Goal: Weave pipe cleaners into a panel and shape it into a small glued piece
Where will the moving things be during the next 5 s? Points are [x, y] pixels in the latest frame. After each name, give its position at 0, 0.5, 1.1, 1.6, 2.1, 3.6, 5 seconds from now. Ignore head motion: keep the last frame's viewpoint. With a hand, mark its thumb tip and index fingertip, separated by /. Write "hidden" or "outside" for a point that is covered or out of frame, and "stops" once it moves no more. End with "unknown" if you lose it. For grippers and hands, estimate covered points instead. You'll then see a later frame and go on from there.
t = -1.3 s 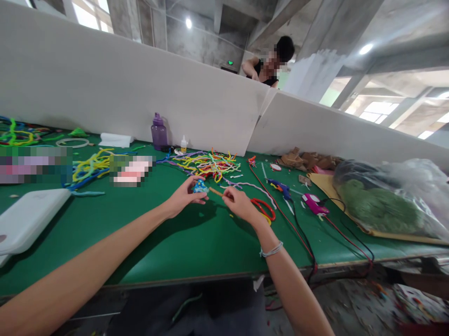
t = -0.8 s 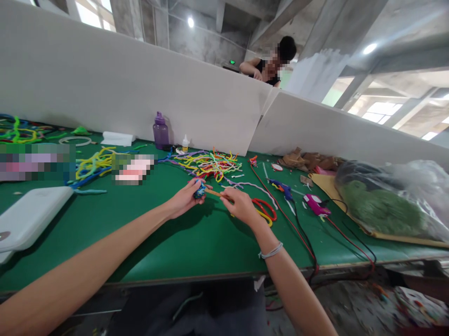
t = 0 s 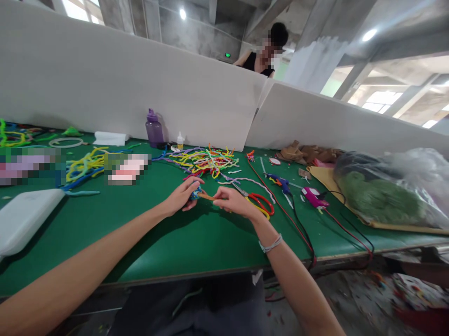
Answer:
blue woven pipe cleaner piece: [196, 193] [196, 189] [197, 188] [193, 193] [196, 193] [197, 194] [200, 201]
left hand: [201, 184]/[204, 185] [199, 180]/[202, 180] [196, 181]/[201, 182] [194, 177]/[203, 183] [194, 181]/[203, 186] [200, 183]/[201, 189] [207, 193]/[208, 195]
right hand: [215, 203]/[217, 202] [217, 197]/[212, 194] [212, 193]/[209, 191] [213, 198]/[210, 194] [210, 197]/[210, 194] [213, 199]/[217, 199] [212, 206]/[217, 205]

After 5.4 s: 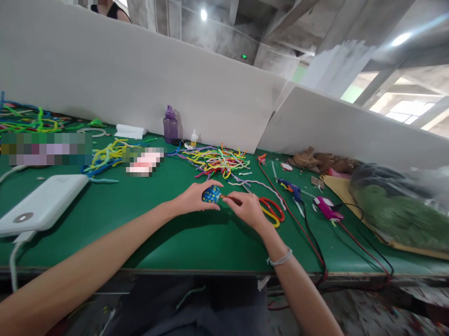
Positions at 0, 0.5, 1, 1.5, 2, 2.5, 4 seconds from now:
blue woven pipe cleaner piece: [211, 194] [212, 193] [212, 194] [216, 202] [219, 190] [221, 191] [218, 188]
wooden stick: [222, 197] [224, 197] [241, 184] [222, 191] [230, 184] stops
left hand: [218, 208]/[222, 188] [222, 205]/[224, 183] [220, 205]/[218, 185] [218, 206]/[219, 193] [223, 201]/[223, 183] [223, 200]/[224, 186] [222, 201]/[222, 178]
right hand: [225, 200]/[226, 202] [226, 200]/[226, 200] [235, 190]/[236, 194] [217, 202]/[219, 201] [222, 196]/[222, 190] [223, 193]/[223, 192] [226, 194]/[224, 190]

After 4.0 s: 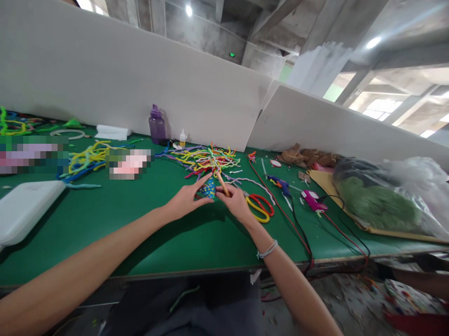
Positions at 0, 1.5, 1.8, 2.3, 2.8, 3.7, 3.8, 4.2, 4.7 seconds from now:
blue woven pipe cleaner piece: [208, 189] [209, 196] [210, 196] [209, 196] [209, 198] [207, 194] [207, 194] [208, 190] [206, 196]
left hand: [212, 201]/[212, 178] [213, 207]/[216, 188] [213, 208]/[216, 185] [213, 208]/[216, 186] [214, 209]/[218, 189] [213, 203]/[216, 188] [214, 203]/[217, 187] [215, 199]/[215, 185] [213, 203]/[214, 191]
right hand: [216, 193]/[214, 190] [215, 201]/[214, 201] [214, 200]/[214, 201] [215, 200]/[213, 200] [215, 200]/[213, 200] [213, 200]/[210, 188] [213, 199]/[211, 188] [215, 198]/[215, 186] [214, 197]/[213, 190]

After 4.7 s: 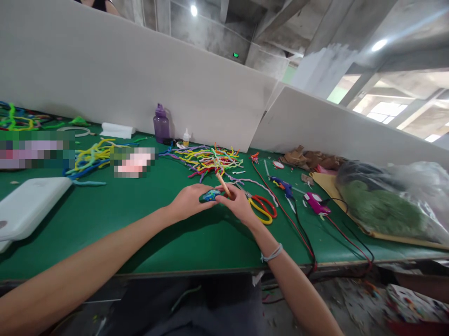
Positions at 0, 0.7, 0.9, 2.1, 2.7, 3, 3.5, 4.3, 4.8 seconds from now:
wooden stick: [224, 185] [222, 183] [223, 183] [229, 182] [224, 183] [224, 183] [220, 191] [227, 187] [234, 183]
left hand: [216, 202]/[217, 191] [218, 205]/[218, 186] [216, 202]/[218, 186] [218, 201]/[218, 187] [215, 200]/[216, 188] [215, 199]/[216, 188] [218, 199]/[218, 200] [218, 194]/[220, 203] [217, 196]/[215, 201]

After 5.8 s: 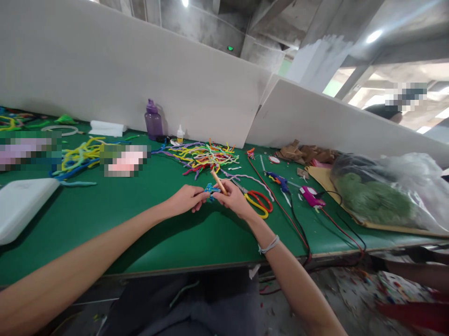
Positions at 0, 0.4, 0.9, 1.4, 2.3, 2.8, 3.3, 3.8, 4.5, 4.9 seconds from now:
wooden stick: [219, 182] [226, 180] [224, 182] [226, 180] [232, 175] [223, 183] [220, 190] [219, 187] stops
left hand: [212, 195]/[204, 205] [212, 196]/[210, 192] [210, 193]/[212, 190] [210, 192]/[213, 190] [206, 184]/[207, 185] [206, 190]/[211, 189] [205, 189]/[209, 187] [205, 186]/[210, 185] [210, 187]/[211, 183] [212, 188]/[206, 185]
right hand: [215, 194]/[216, 190] [216, 191]/[219, 190] [214, 193]/[215, 191] [216, 189]/[213, 189] [220, 183]/[218, 181] [213, 194]/[211, 185] [215, 193]/[219, 196] [213, 194]/[214, 188] [211, 195]/[211, 180] [213, 190]/[211, 178]

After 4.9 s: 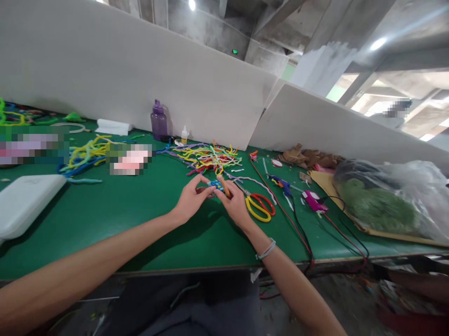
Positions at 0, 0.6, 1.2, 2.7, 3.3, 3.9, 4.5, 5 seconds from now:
wooden stick: [224, 187] [226, 186] [231, 184] [231, 178] [229, 180] [219, 186] [222, 183] [230, 181]
right hand: [216, 191]/[215, 179] [220, 189]/[216, 179] [220, 189]/[216, 181] [224, 184]/[219, 183] [221, 186]/[221, 184] [212, 192]/[214, 200] [214, 189]/[213, 199] [221, 185]/[220, 194]

